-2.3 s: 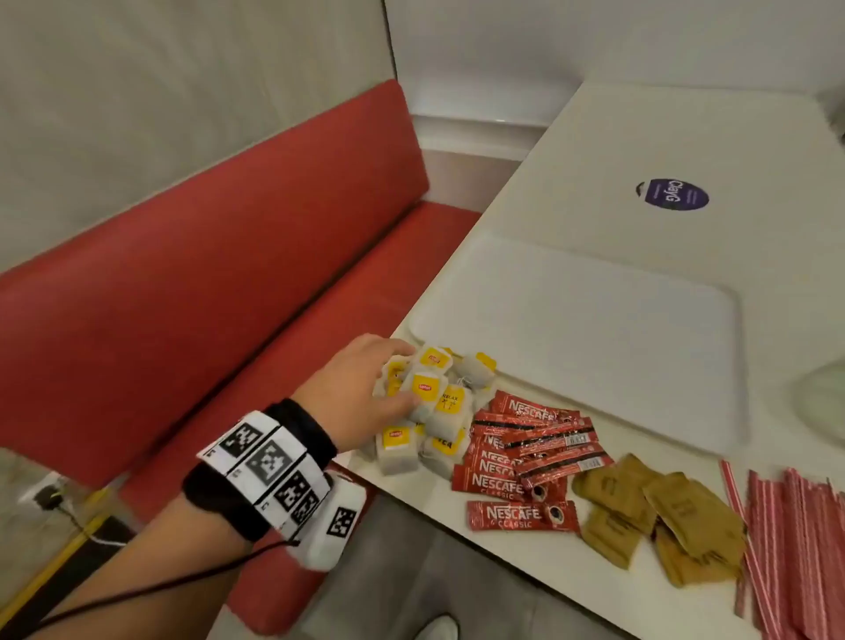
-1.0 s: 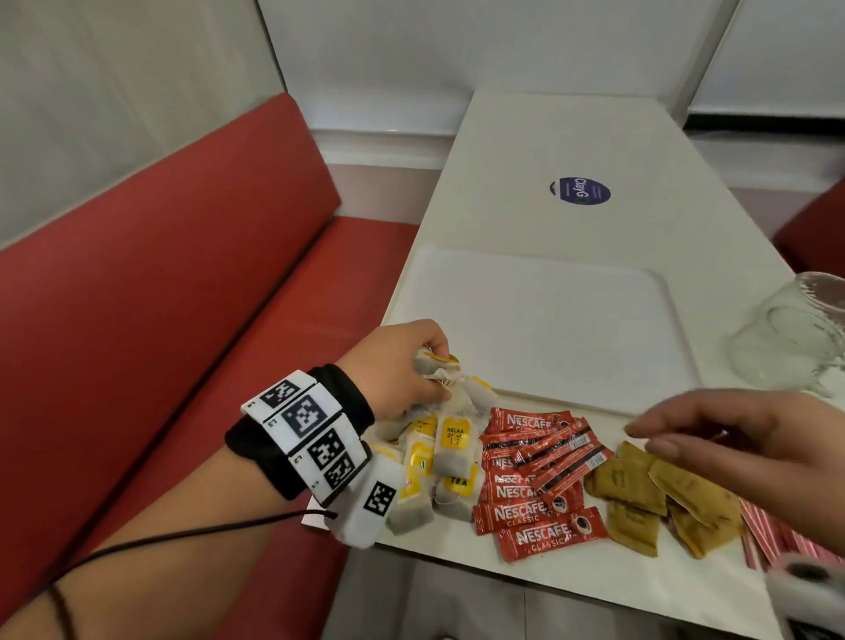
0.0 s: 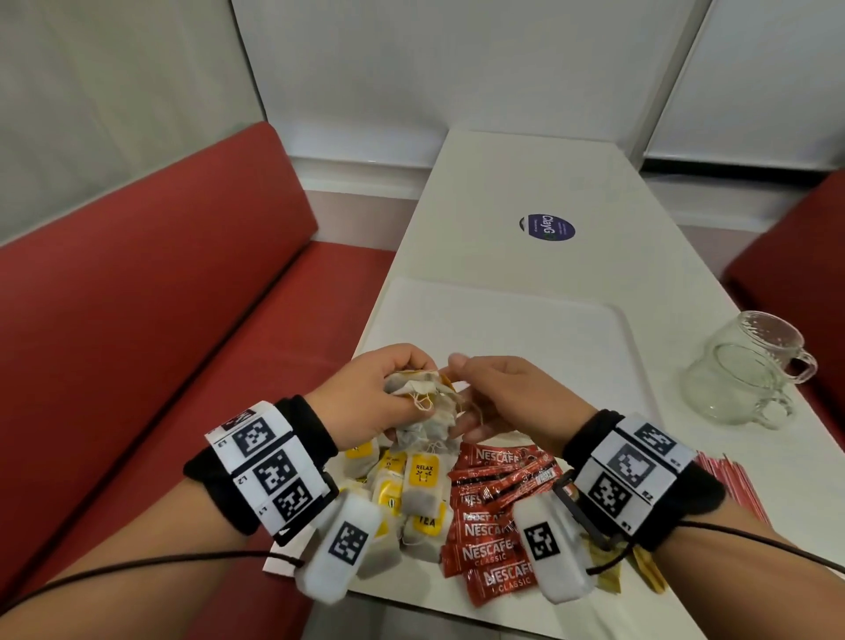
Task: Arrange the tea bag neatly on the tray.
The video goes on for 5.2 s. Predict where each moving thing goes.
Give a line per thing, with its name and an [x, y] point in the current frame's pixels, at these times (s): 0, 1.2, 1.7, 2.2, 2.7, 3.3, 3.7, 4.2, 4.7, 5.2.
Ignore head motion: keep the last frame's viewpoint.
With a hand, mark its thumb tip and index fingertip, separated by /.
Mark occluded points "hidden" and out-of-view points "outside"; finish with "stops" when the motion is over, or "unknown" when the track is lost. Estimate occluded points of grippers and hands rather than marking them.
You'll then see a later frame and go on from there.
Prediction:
bunch of yellow-tagged tea bags: [422, 405] [431, 379] [399, 324] [399, 315] [403, 313] [421, 299] [421, 304] [417, 297] [418, 299] [411, 303]
yellow-tagged tea bag: hidden [462, 360] [457, 312] [408, 288] [409, 287] [410, 276] stops
left hand: [437, 407]/[438, 383] [446, 371]/[449, 366] [404, 321]/[419, 310] [409, 314]/[420, 305] [411, 309]/[421, 301] [431, 294]/[435, 290] [429, 293]/[431, 291] [425, 293]/[429, 296] [432, 292]/[436, 291] [425, 294]/[434, 290]
right hand: [446, 362]/[429, 385] [463, 345]/[452, 321] [465, 302]/[452, 293] [411, 287]/[406, 280] [413, 276]/[416, 272] [439, 302]/[432, 287] [440, 283]/[439, 277] [429, 285]/[421, 275] [427, 277]/[434, 278] [438, 281]/[435, 274]

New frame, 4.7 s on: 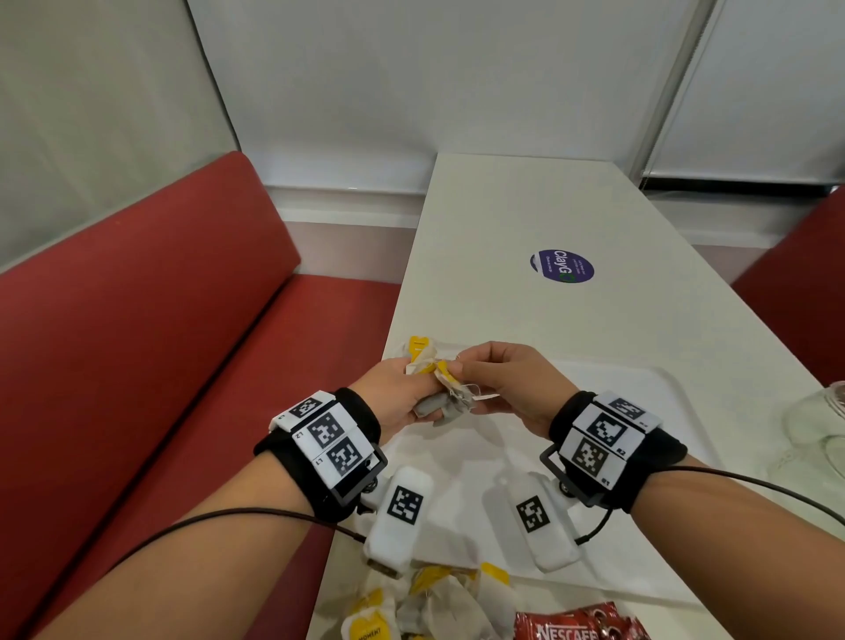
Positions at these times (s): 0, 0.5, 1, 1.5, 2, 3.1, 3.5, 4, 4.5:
bunch of yellow-tagged tea bags: [434, 392] [425, 393] [424, 387] [412, 388] [410, 385] [397, 379] [403, 379] [404, 384] [411, 373]
yellow-tagged tea bag: [453, 385] [465, 385] [457, 387] [442, 389] [452, 381] [445, 347] [444, 345] [443, 353] [441, 346]
left hand: [453, 381]/[458, 381] [442, 381]/[453, 375] [448, 373]/[447, 364] [433, 376]/[439, 368] [419, 371]/[418, 370] [403, 368]/[407, 369] [410, 368]/[413, 369] [409, 370]/[410, 375] [417, 358]/[424, 356]
right hand: [446, 364]/[455, 364] [459, 365]/[454, 356] [449, 382]/[441, 360] [445, 385]/[443, 371] [458, 372]/[451, 370] [447, 336]/[450, 336] [446, 341]/[457, 340] [444, 356]/[449, 345] [431, 375]/[428, 345]

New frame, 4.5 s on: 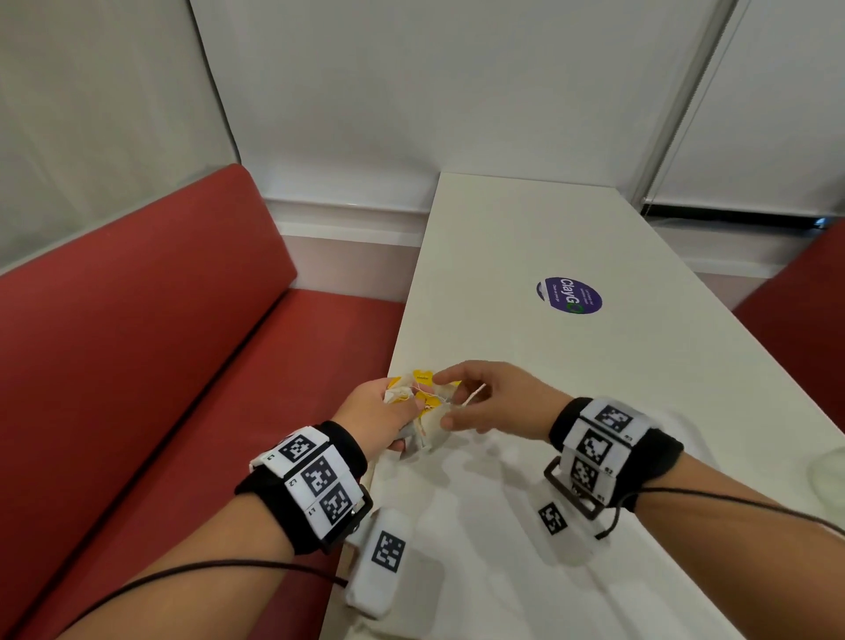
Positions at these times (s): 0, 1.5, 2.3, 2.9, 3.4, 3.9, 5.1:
bunch of yellow-tagged tea bags: [416, 414] [420, 407] [406, 407] [396, 420] [419, 417] [415, 417] [407, 405]
yellow-tagged tea bag: hidden [462, 418] [476, 392] stops
yellow-tagged tea bag: hidden hidden hidden hidden hidden [482, 394] [477, 420]
left hand: [422, 398]/[430, 396] [454, 400]/[447, 393] [435, 398]/[424, 392] [401, 402]/[415, 394] [428, 413]/[431, 391] [436, 419]/[440, 398] [431, 377]/[431, 382]
right hand: [438, 420]/[434, 384] [464, 392]/[457, 369] [474, 382]/[470, 359] [481, 383]/[472, 365] [456, 376]/[455, 367] [478, 410]/[476, 371] [485, 410]/[484, 414]

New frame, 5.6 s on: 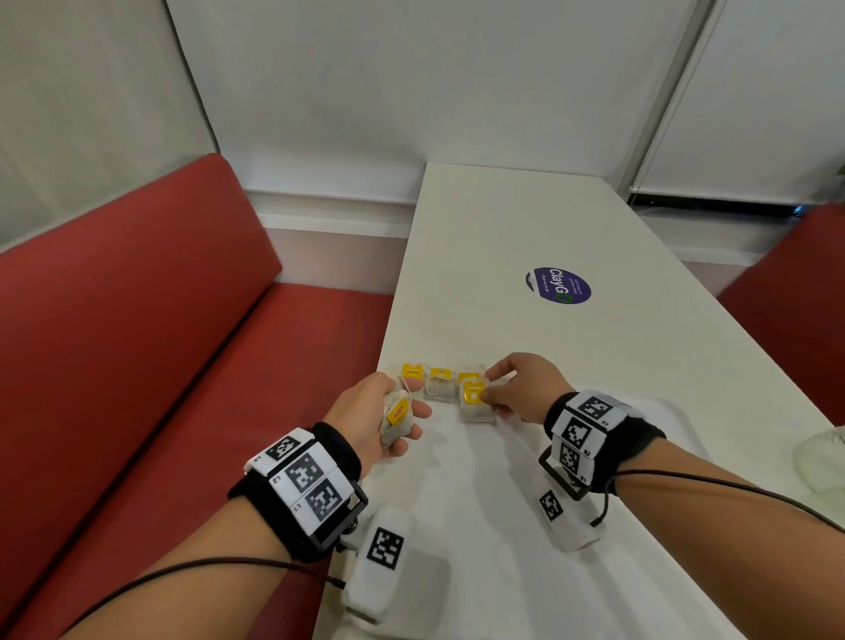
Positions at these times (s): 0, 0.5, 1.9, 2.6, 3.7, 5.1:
bunch of yellow-tagged tea bags: [396, 416] [423, 421] hidden hidden hidden hidden
yellow-tagged tea bag: hidden [430, 395] [450, 389] [448, 398] hidden hidden
yellow-tagged tea bag: hidden hidden [424, 429] [385, 411] [416, 405] [396, 405]
left hand: [398, 388]/[426, 387] [426, 363]/[456, 393] [449, 391]/[442, 386] [382, 399]/[410, 383] [413, 381]/[415, 370] [362, 381]/[373, 379]
right hand: [484, 394]/[489, 380] [437, 384]/[427, 382] [458, 395]/[437, 354] [448, 389]/[448, 391] [434, 403]/[406, 385] [398, 404]/[403, 395]

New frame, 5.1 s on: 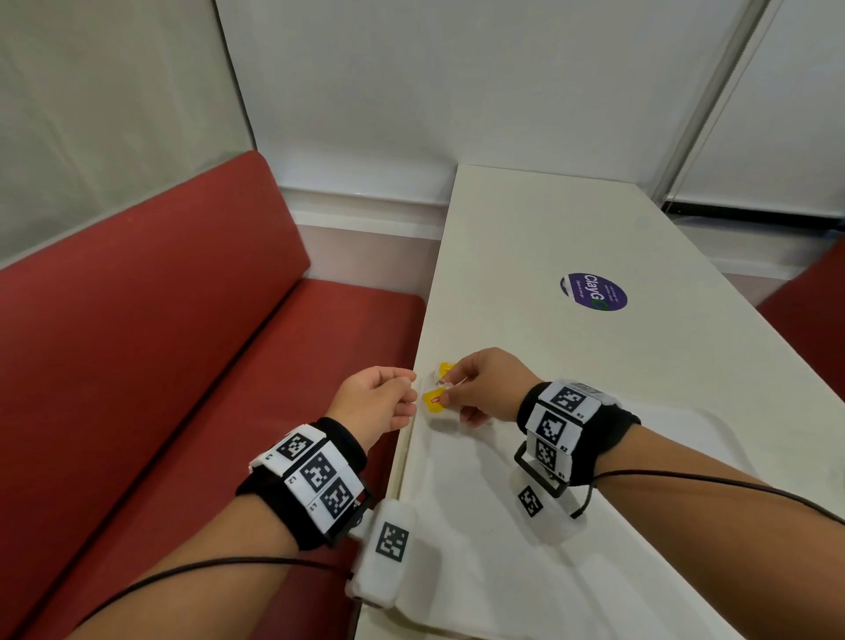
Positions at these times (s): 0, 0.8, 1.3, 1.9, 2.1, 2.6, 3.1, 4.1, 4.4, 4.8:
yellow-tagged tea bag: hidden hidden outside outside outside outside outside outside [647, 593] [596, 519]
small bunch of tea bags: hidden hidden hidden outside outside outside outside outside [513, 635] [483, 623]
left hand: [405, 377]/[415, 375] [485, 532]/[496, 530] outside outside outside outside outside/[566, 607] [502, 616]/[556, 604] [499, 582]/[551, 563] [486, 564]/[520, 546]
right hand: [438, 402]/[443, 393] [490, 435]/[487, 430] outside outside outside outside outside [625, 578]/[596, 547] [605, 511]/[573, 490] [574, 459]/[557, 442]

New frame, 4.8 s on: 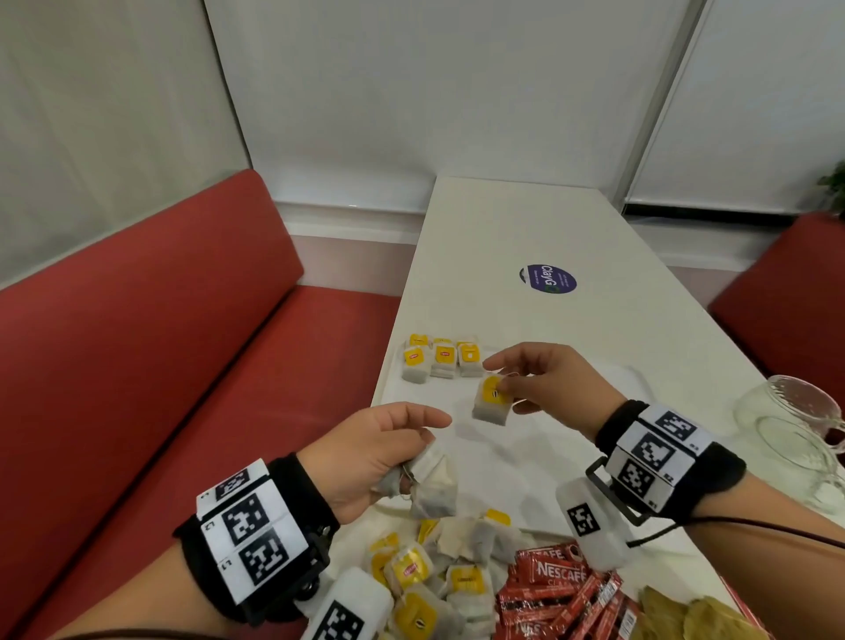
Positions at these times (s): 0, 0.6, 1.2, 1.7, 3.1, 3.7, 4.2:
yellow-tagged tea bag: [494, 399] [468, 376] [470, 361] [468, 361] hidden hidden hidden
small bunch of tea bags: [424, 480] [419, 438] [424, 423] [424, 412] [414, 401] [420, 390] [397, 385]
left hand: [427, 445]/[450, 429] [421, 407]/[440, 392] [427, 398]/[445, 382] [428, 383]/[444, 371] [448, 361]/[449, 369] [450, 355]/[449, 359] [419, 352]/[417, 355]
right hand: [499, 383]/[485, 370] [482, 368]/[465, 357] [488, 352]/[474, 343] [495, 364]/[490, 335] [461, 354]/[466, 318] [465, 352]/[455, 334] [458, 373]/[451, 365]

